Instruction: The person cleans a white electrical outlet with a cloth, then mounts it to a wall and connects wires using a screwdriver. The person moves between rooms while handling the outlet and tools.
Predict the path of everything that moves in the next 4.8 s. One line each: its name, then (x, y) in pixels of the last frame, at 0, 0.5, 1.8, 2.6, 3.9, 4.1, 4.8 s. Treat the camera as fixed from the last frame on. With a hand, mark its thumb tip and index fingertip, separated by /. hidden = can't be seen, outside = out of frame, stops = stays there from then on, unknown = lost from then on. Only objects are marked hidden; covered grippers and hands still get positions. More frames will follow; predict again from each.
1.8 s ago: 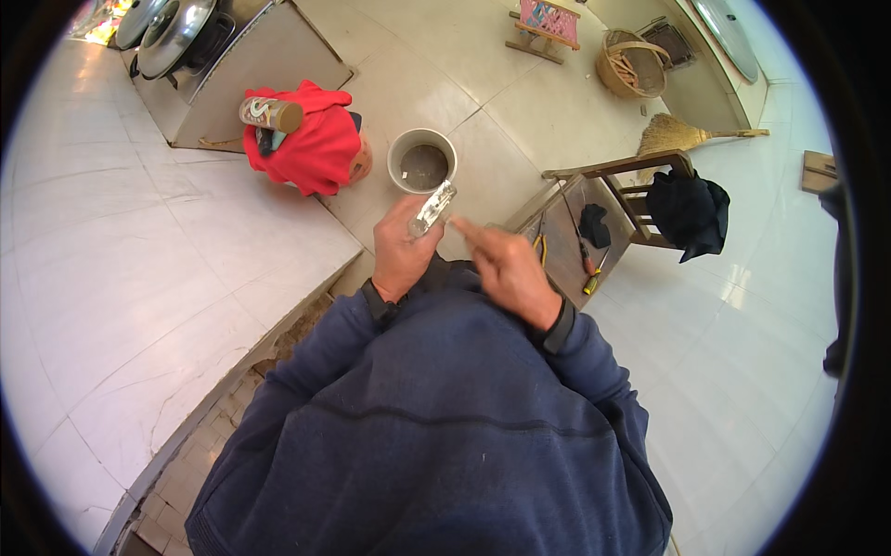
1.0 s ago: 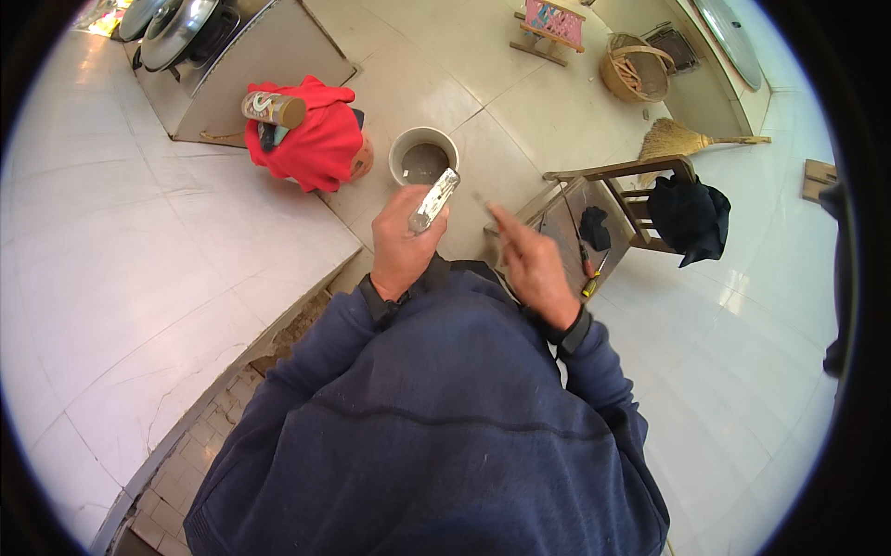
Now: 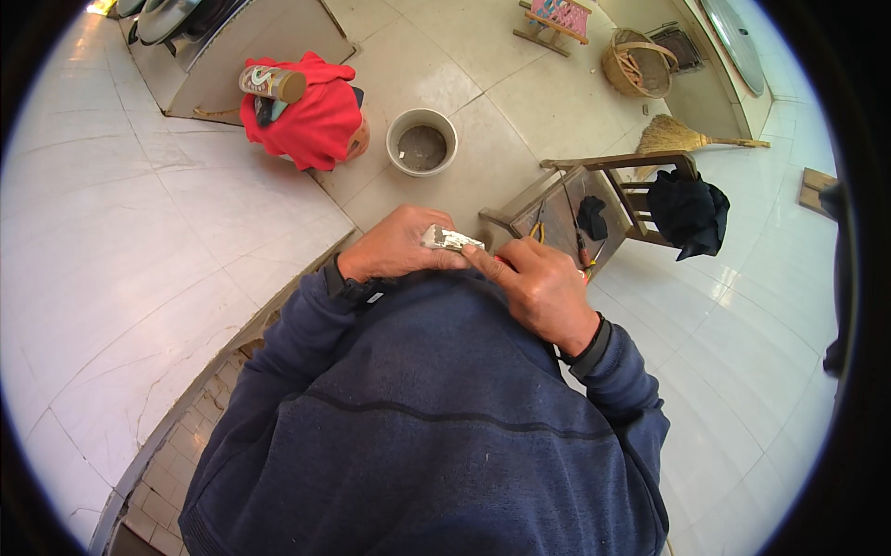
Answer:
white electrical outlet: (451, 240) (446, 250) (436, 205) (443, 238) (420, 214) stops
red-handled screwdriver: (501, 261) (490, 265) (471, 213) hidden (442, 232) (442, 241) (445, 247)
left hand: (465, 267)/(452, 252) (463, 278)/(455, 264) (444, 221)/(445, 189) (450, 248)/(447, 233) (429, 231)/(422, 207) (433, 230)/(425, 204) (436, 231)/(430, 205)
right hand: (502, 276)/(470, 250) (489, 288)/(461, 259) (478, 219)/(479, 233) (454, 271)/(467, 276) (450, 240)/(449, 231) (455, 253)/(443, 233) (457, 257)/(447, 240)

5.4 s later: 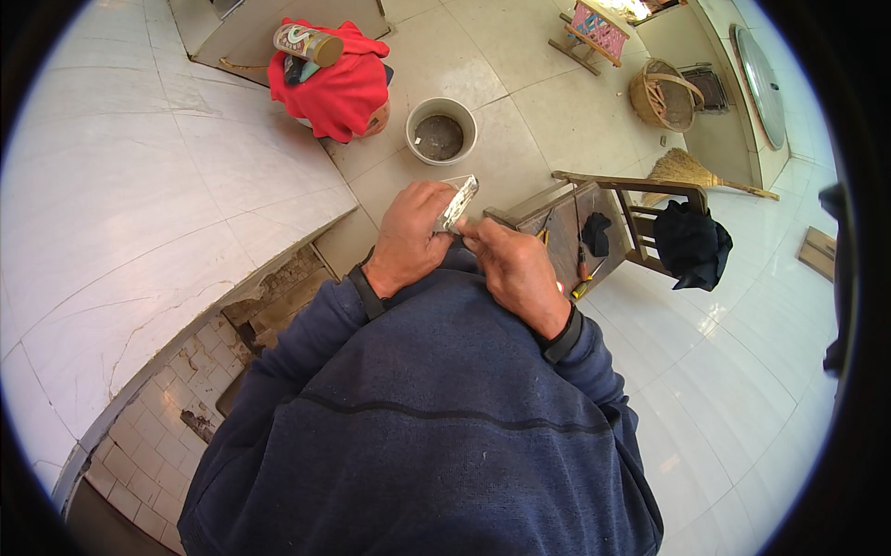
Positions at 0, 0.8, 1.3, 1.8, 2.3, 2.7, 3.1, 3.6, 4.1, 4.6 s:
white electrical outlet: (457, 204) (458, 206) (452, 200) (456, 205) (448, 223) (445, 226) (446, 224) (449, 224) (464, 216) (465, 216)
red-handled screwdriver: (468, 238) (460, 231) (481, 206) (485, 202) (484, 205) (551, 291) (464, 223) (469, 230) (556, 285) (560, 287)
left hand: (454, 226)/(462, 192) (454, 229)/(462, 195) (455, 221)/(452, 193) (456, 241)/(459, 194) (444, 240)/(462, 205) (446, 246)/(454, 194) (444, 239)/(456, 195) (447, 236)/(459, 199) (455, 242)/(466, 202) (459, 245)/(467, 205)
right hand: (471, 245)/(467, 231) (470, 241)/(472, 234) (488, 223)/(493, 213) (493, 214)/(490, 202) (494, 216)/(489, 203) (476, 244)/(464, 228) (479, 240)/(470, 221) (472, 244)/(471, 226) (468, 243)/(487, 243) (467, 243)/(489, 250)

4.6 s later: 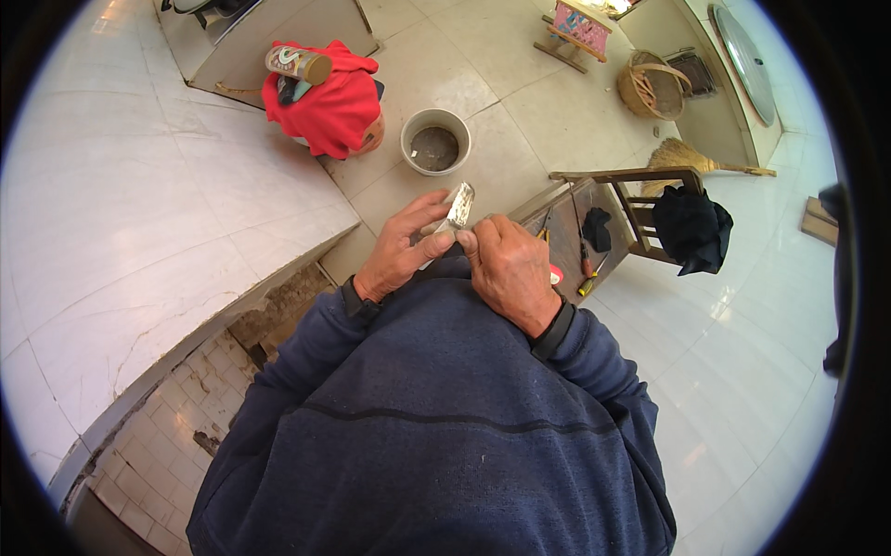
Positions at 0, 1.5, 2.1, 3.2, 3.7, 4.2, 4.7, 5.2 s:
white electrical outlet: (455, 213) (428, 191) (438, 196) (430, 198) (430, 206) (447, 236) (449, 243) (452, 247)
red-handled screwdriver: (555, 274) (477, 222) (481, 234) (475, 231) (469, 238) (465, 225) (460, 211) (472, 220)
left hand: (451, 240)/(458, 203) (447, 221)/(406, 150) (443, 223)/(419, 153) (441, 228)/(409, 159) (439, 231)/(415, 165) (451, 260)/(439, 193) (452, 276)/(445, 198) (454, 292)/(455, 201)
right hand: (459, 238)/(482, 244) (486, 232)/(478, 213) (480, 240)/(470, 214) (479, 242)/(469, 220) (476, 245)/(466, 223) (467, 217)/(455, 196) (473, 223)/(464, 214) (480, 225)/(492, 235)

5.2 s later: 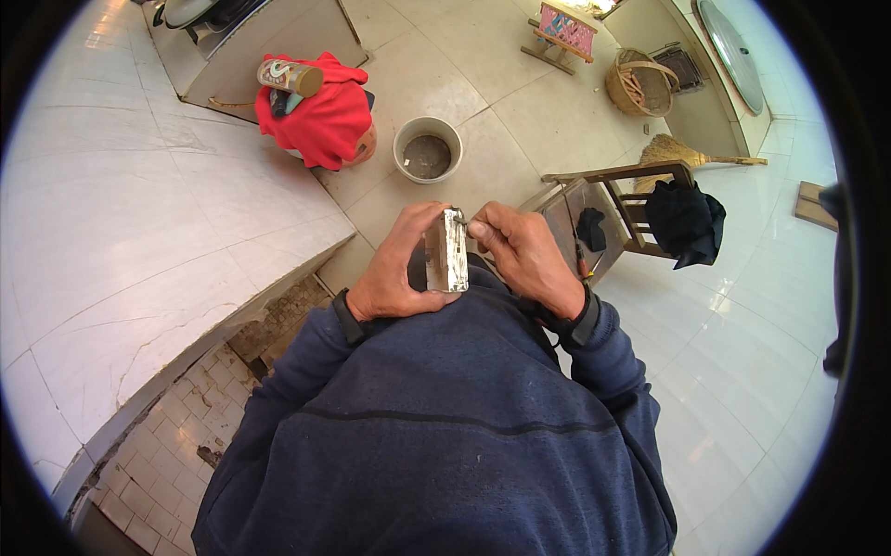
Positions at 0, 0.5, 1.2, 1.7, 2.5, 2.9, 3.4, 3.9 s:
white electrical outlet: (447, 250) (449, 251) (449, 257) (450, 248) (448, 227) (439, 214) (419, 208) (395, 212)
red-handled screwdriver: (465, 222) (468, 230) (470, 235) (478, 229) (474, 222) (486, 181) (465, 161) (517, 206)
left hand: (451, 294)/(448, 205) (450, 296)/(449, 205) (451, 299)/(453, 213) (451, 291)/(448, 203) (433, 251)/(450, 200) (428, 245)/(444, 192) (425, 243)/(408, 167) (408, 242)/(387, 182)
right hand: (473, 227)/(486, 237) (474, 237)/(487, 244) (477, 242)/(490, 247) (492, 232)/(496, 241) (483, 227)/(489, 239) (490, 185)/(485, 202) (476, 176)/(455, 143) (519, 209)/(521, 214)

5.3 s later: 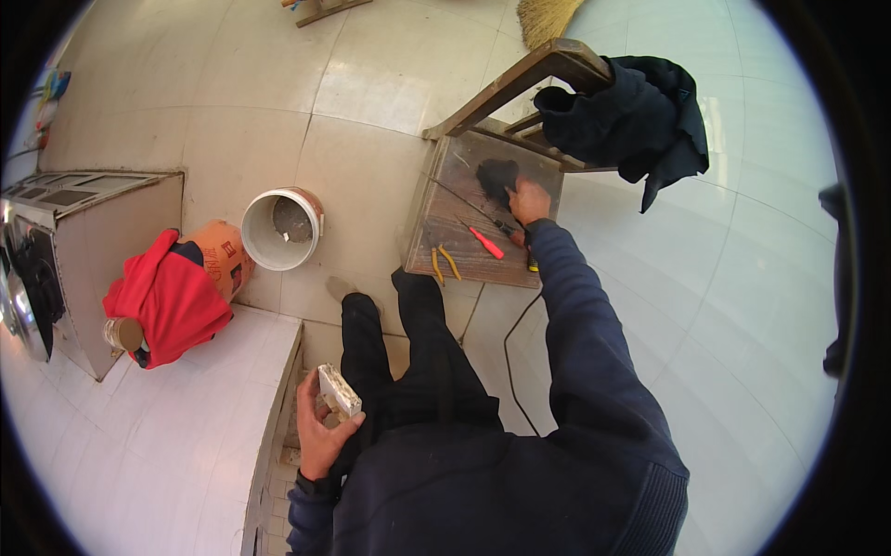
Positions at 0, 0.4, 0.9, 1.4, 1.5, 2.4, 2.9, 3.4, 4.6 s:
white electrical outlet: (338, 395) (320, 388) (305, 482) (255, 472) (252, 467) (264, 498) (263, 498) (241, 481) (235, 475)
dark cleaning cloth: (498, 179) (474, 249) (257, 491) (250, 442) (239, 475) (215, 493) (224, 512) (226, 471) (252, 507)
left hand: (361, 418)/(317, 372) (352, 424)/(290, 355) (339, 490)/(278, 430) (308, 503)/(227, 441) (294, 492)/(220, 437) (309, 523)/(223, 455) (304, 521)/(209, 453) (298, 504)/(207, 459) (281, 475)/(197, 468)
right hand: (502, 191)/(518, 186) (487, 234)/(468, 236) (284, 475)/(266, 425) (237, 434)/(237, 404) (250, 492)/(230, 423) (237, 498)/(205, 457) (249, 518)/(215, 476) (208, 477)/(204, 448) (257, 513)/(227, 469)

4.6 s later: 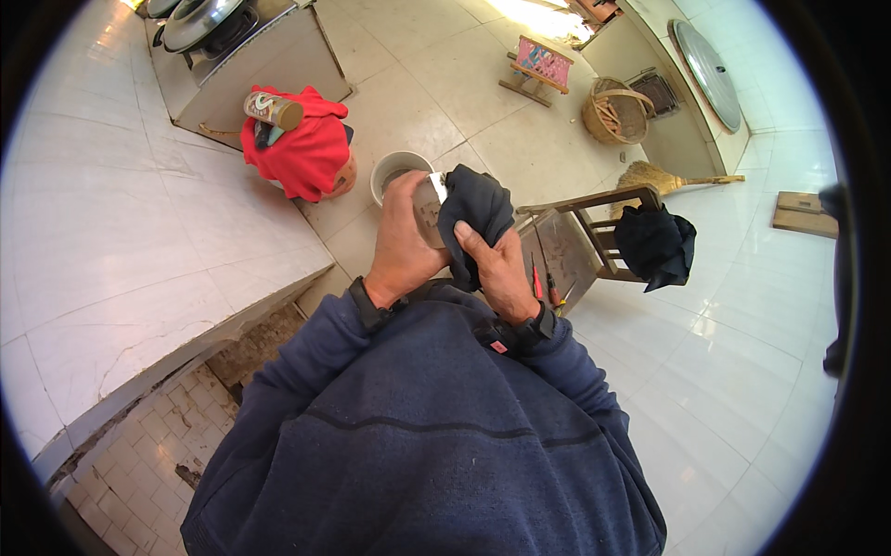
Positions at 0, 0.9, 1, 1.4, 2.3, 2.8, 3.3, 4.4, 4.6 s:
white electrical outlet: (430, 208) (428, 198) (428, 198) (425, 196) (432, 200) (433, 204) (438, 207) (450, 245) (446, 245)
dark cleaning cloth: (475, 213) (472, 198) (471, 195) (471, 203) (483, 200) (482, 192) (475, 207) (481, 195) (477, 198)
left hand: (458, 237)/(424, 176) (451, 217)/(416, 162) (450, 218)/(417, 161) (450, 228)/(420, 159) (451, 234)/(423, 159) (454, 241)/(425, 162) (456, 247)/(438, 171) (465, 287)/(449, 205) (462, 288)/(447, 204)
right hand: (460, 224)/(457, 192) (452, 204)/(449, 181) (453, 200)/(452, 175) (449, 221)/(446, 191) (458, 214)/(458, 189) (458, 198)/(457, 175) (452, 225)/(456, 193) (460, 206)/(457, 186) (459, 206)/(453, 186)

